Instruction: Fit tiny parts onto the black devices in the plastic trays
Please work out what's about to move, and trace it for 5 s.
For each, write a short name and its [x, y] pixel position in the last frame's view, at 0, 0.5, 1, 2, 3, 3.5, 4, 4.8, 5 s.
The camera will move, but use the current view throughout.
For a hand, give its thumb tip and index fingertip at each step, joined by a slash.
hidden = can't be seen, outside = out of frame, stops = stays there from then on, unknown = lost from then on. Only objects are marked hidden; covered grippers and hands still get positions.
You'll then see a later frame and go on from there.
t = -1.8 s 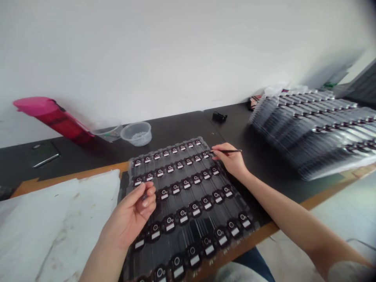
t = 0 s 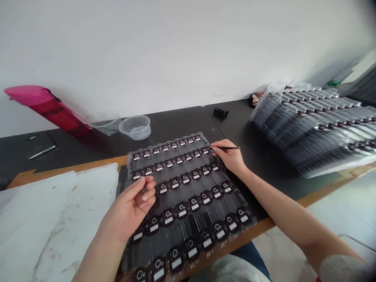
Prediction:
black tweezers: [225, 148] [225, 148] [224, 148] [224, 147] [229, 144] [230, 144] [231, 144] [211, 152] [184, 159]
right hand: [214, 148]/[212, 147] [214, 148]/[212, 147] [214, 148]/[212, 147] [215, 148]/[213, 147] [219, 144]/[217, 143] [221, 143]/[219, 142] [222, 143]/[219, 143] [200, 156]/[198, 154] [170, 168]/[169, 164]

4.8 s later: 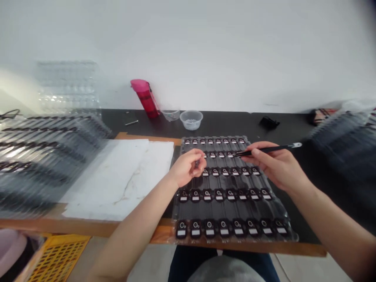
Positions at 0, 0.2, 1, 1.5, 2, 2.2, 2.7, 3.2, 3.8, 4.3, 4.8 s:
black tweezers: [267, 150] [244, 147] [229, 160] [236, 153] [239, 154] [239, 155] [241, 156] [241, 157] [264, 149] [262, 149] [261, 150]
left hand: [203, 156]/[204, 156] [201, 153]/[204, 157] [199, 151]/[205, 155] [202, 152]/[208, 153] [207, 156]/[214, 157] [207, 157]/[214, 159] [209, 158]/[215, 160] [209, 158]/[215, 160] [204, 155]/[210, 157] [204, 155]/[210, 157] [208, 158]/[212, 161]
right hand: [254, 151]/[251, 149] [230, 152]/[228, 148] [214, 162]/[208, 158] [222, 157]/[219, 153] [226, 159]/[222, 154] [226, 160]/[222, 156] [227, 160]/[223, 155] [227, 161]/[223, 159] [251, 148]/[250, 148] stops

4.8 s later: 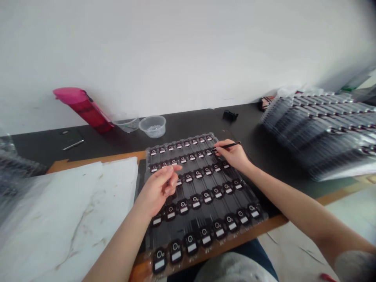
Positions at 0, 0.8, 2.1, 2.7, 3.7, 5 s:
black tweezers: [226, 146] [224, 146] [207, 164] [213, 153] [216, 145] [215, 145]
left hand: [174, 168]/[181, 169] [212, 155]/[211, 151] [172, 149]/[188, 160] [172, 149]/[187, 160] [198, 148]/[195, 148] [202, 151]/[193, 145]
right hand: [216, 148]/[216, 147] [217, 148]/[215, 147] [194, 167]/[189, 167] [199, 157]/[197, 155] [209, 147]/[207, 146] [208, 147]/[206, 146]

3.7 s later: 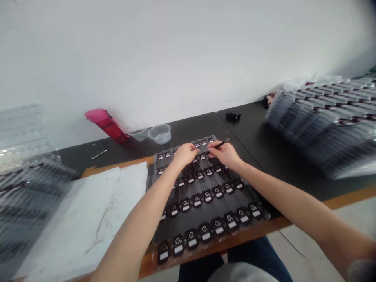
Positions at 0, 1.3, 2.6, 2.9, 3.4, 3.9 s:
black tweezers: [216, 146] [215, 147] [232, 142] [218, 149] [206, 156] [213, 150]
left hand: [199, 150]/[197, 151] [204, 153]/[196, 148] [198, 142]/[196, 146] [184, 138]/[197, 151] [182, 144]/[195, 159] [187, 145]/[193, 155]
right hand: [209, 149]/[207, 148] [208, 149]/[207, 148] [219, 144]/[219, 143] [206, 152]/[204, 151] [195, 161]/[190, 160] [201, 154]/[199, 152]

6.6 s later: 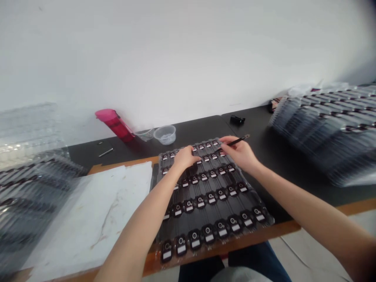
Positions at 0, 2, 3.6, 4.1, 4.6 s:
black tweezers: [233, 143] [256, 173] stops
left hand: [200, 158]/[194, 151] [242, 267]/[243, 272] outside outside/[282, 279] outside
right hand: [222, 146]/[220, 142] outside unknown

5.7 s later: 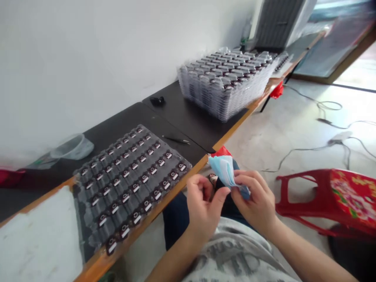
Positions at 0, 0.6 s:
folded blue face mask: [224, 170] [183, 196]
left hand: [222, 187]/[209, 183] [192, 207]/[194, 205]
right hand: [235, 185]/[232, 183] [201, 212]/[196, 197]

